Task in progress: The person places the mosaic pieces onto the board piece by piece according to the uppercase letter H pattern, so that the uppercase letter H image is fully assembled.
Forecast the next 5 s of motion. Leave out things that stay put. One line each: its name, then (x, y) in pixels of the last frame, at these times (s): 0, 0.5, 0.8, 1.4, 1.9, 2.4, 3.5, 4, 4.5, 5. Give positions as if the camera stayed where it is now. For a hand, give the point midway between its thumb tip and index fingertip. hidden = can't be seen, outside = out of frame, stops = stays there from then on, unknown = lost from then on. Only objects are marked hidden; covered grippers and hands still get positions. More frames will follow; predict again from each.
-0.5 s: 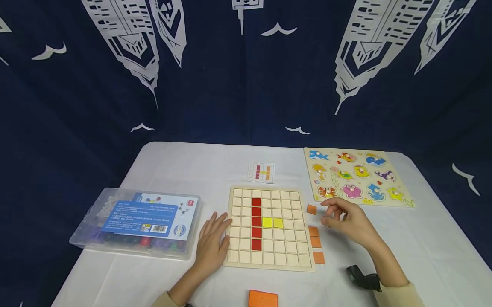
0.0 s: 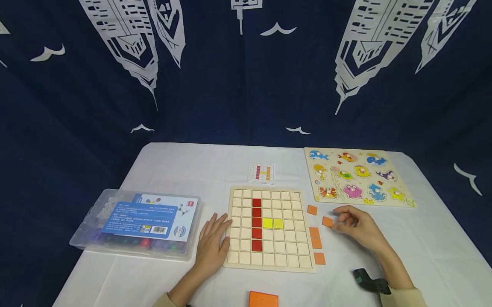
orange square tile: (327, 222) (327, 222) (327, 222) (329, 222) (317, 205) (289, 201) (287, 204) stops
right hand: (338, 219) (335, 222) (335, 223) (336, 223) (325, 208) (296, 204) (296, 203) (324, 203) (324, 210) (322, 211)

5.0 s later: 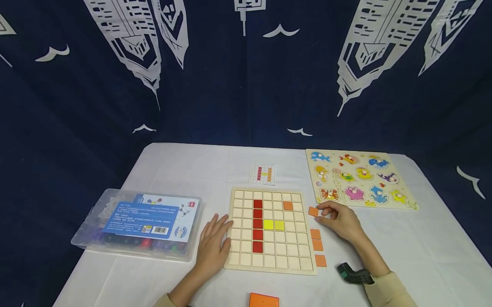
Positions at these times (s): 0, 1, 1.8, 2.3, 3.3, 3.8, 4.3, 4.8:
orange square tile: (313, 211) (320, 208) (290, 213) stops
right hand: (323, 213) (328, 210) (300, 214) (298, 216) (329, 230) (326, 234) stops

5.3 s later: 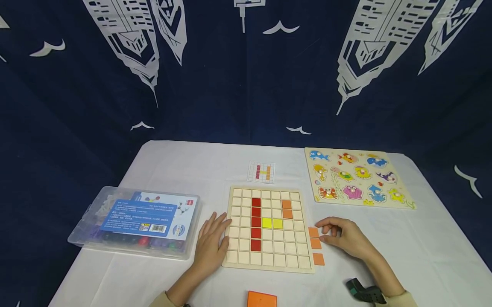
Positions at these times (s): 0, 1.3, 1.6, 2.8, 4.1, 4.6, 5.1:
orange square tile: (314, 232) (314, 231) (319, 229) (289, 223) stops
right hand: (324, 233) (321, 232) (327, 231) (298, 225) (325, 248) stops

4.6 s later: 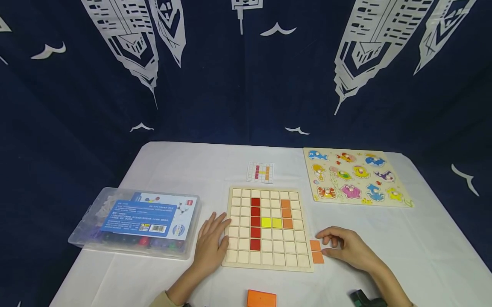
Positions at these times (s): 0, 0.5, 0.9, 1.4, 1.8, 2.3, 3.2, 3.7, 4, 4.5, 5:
orange square tile: (315, 246) (315, 246) (315, 245) (319, 240) (310, 230) (290, 234) stops
right hand: (324, 246) (325, 247) (323, 247) (328, 242) (318, 233) (299, 235) (320, 243) (323, 254) (322, 257) (323, 259) (325, 260)

